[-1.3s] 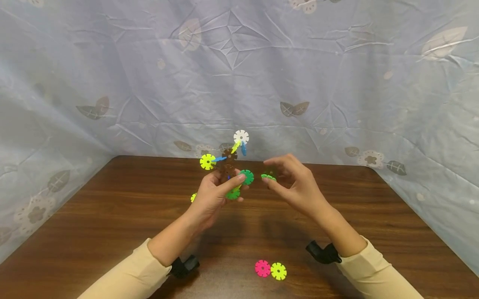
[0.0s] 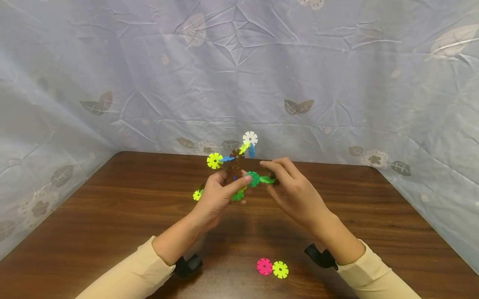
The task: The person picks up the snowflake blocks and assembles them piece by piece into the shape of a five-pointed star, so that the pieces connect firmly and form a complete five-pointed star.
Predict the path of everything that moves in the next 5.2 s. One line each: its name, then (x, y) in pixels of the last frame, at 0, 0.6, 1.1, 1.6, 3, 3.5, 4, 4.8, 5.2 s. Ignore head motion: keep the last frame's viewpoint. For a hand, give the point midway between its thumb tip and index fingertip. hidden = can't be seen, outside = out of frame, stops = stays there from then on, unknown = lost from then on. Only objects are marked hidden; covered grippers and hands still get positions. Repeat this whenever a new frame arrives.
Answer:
green and brown snowflake block section: (269, 179) (269, 179) (269, 179) (267, 176) (260, 174) stops

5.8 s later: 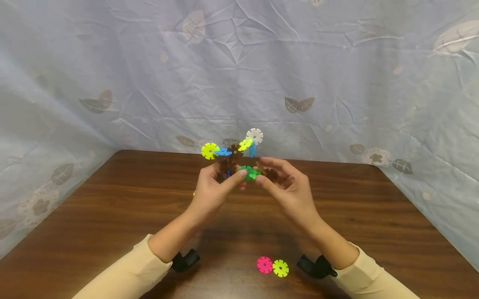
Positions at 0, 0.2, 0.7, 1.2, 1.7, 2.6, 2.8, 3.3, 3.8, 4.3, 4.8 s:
multicolored snowflake block assembly: (234, 159) (232, 159) (230, 157) (235, 155) (240, 150) (232, 154) (226, 150) (229, 151) (230, 150) (232, 151) (242, 157)
green and brown snowflake block section: (260, 174) (260, 173) (259, 171) (254, 171) (253, 170) (243, 173) (235, 168) (239, 171) (239, 170) (241, 171) (248, 178)
pink snowflake block: (264, 265) (264, 265) (264, 265) (264, 265) (264, 265) (264, 265) (264, 265) (264, 265) (264, 265) (265, 240) (272, 175)
left hand: (244, 173) (243, 172) (240, 169) (236, 164) (244, 168) (246, 169) (242, 165) (244, 168) (244, 166) (246, 168) (255, 177)
right hand: (258, 171) (258, 170) (268, 173) (262, 176) (259, 177) (253, 183) (254, 196) (262, 261) (263, 264) (263, 237) (273, 175)

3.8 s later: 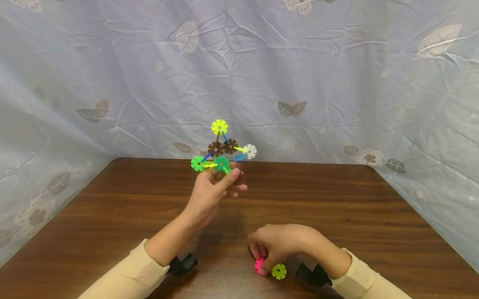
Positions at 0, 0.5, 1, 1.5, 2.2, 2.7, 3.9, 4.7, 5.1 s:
multicolored snowflake block assembly: (224, 154) (226, 155) (236, 161) (243, 167) (245, 168) (246, 169) (243, 163) (239, 158) (238, 158)
green and brown snowflake block section: (234, 173) (235, 174) (242, 181) (250, 190) (251, 191) (251, 193) (245, 183) hidden hidden
pink snowflake block: (260, 267) (261, 242) (266, 177) (261, 175) (259, 179) (259, 181) (255, 173) (245, 170) (244, 170)
left hand: (238, 169) (240, 171) (249, 180) (257, 188) (257, 194) (257, 195) (254, 188) (242, 173) (243, 172)
right hand: (260, 266) (259, 239) (267, 177) (265, 174) (262, 175) (260, 178) (275, 165) (269, 171) (267, 171)

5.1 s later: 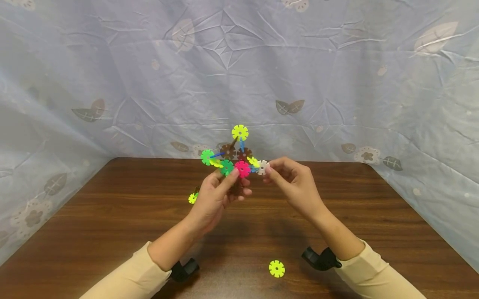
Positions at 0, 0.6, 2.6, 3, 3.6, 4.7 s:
multicolored snowflake block assembly: (235, 158) (235, 161) (197, 138) (198, 139) (212, 149) (227, 159)
green and brown snowflake block section: hidden hidden hidden hidden (214, 172) (228, 184)
pink snowflake block: (242, 169) (244, 170) (208, 147) (208, 147) (222, 158) (235, 169)
yellow, green and brown snowflake block section: (194, 197) (194, 197) hidden (203, 188) (243, 178) (255, 183)
left hand: (240, 172) (244, 176) (210, 153) (210, 154) (222, 165) (236, 175)

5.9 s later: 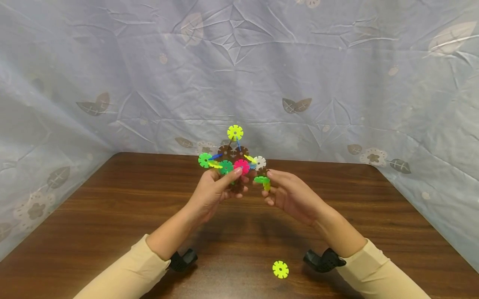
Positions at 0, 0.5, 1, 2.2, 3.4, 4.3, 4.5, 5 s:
multicolored snowflake block assembly: (234, 158) (232, 155) (234, 155) (239, 157) (240, 165) (236, 162) stops
green and brown snowflake block section: (235, 183) (235, 181) (235, 181) (233, 177) (234, 182) (229, 179) stops
pink snowflake block: (241, 167) (241, 165) (242, 167) (248, 174) (249, 181) (244, 178) (242, 174) (241, 174)
yellow, green and brown snowflake block section: (263, 180) (260, 179) (264, 169) (268, 170) (268, 177) (263, 174) stops
left hand: (242, 172) (242, 169) (243, 172) (247, 173) (248, 183) (244, 179) stops
right hand: (261, 176) (258, 175) (260, 167) (262, 171) (262, 178) (258, 177) (260, 173) (272, 171)

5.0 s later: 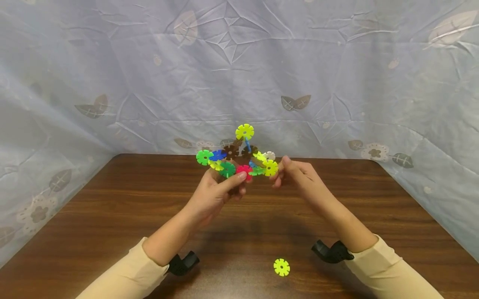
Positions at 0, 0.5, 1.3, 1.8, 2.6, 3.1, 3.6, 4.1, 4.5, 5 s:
multicolored snowflake block assembly: (237, 158) (247, 166) (253, 162) (252, 162) (249, 154) (247, 152) (247, 153) (243, 151) (238, 148) (235, 146)
green and brown snowflake block section: (228, 176) (234, 183) (234, 179) (235, 178) (228, 174) (220, 167) (218, 166) (214, 163) (209, 159) (207, 158)
pink snowflake block: (244, 173) (251, 182) (250, 181) (251, 181) (245, 175) (237, 172) (235, 171) (232, 170) (227, 165) (224, 163)
yellow, green and brown snowflake block section: (264, 169) (271, 181) (269, 183) (270, 187) (261, 185) (251, 187) (248, 187) (245, 185) (240, 180) (239, 178)
left hand: (245, 175) (251, 184) (247, 179) (247, 178) (261, 182) (256, 174) (254, 178) (252, 174) (246, 171) (243, 169)
right hand: (275, 168) (269, 172) (273, 165) (270, 162) (269, 160) (265, 162) (265, 167) (269, 161) (269, 210) (277, 261)

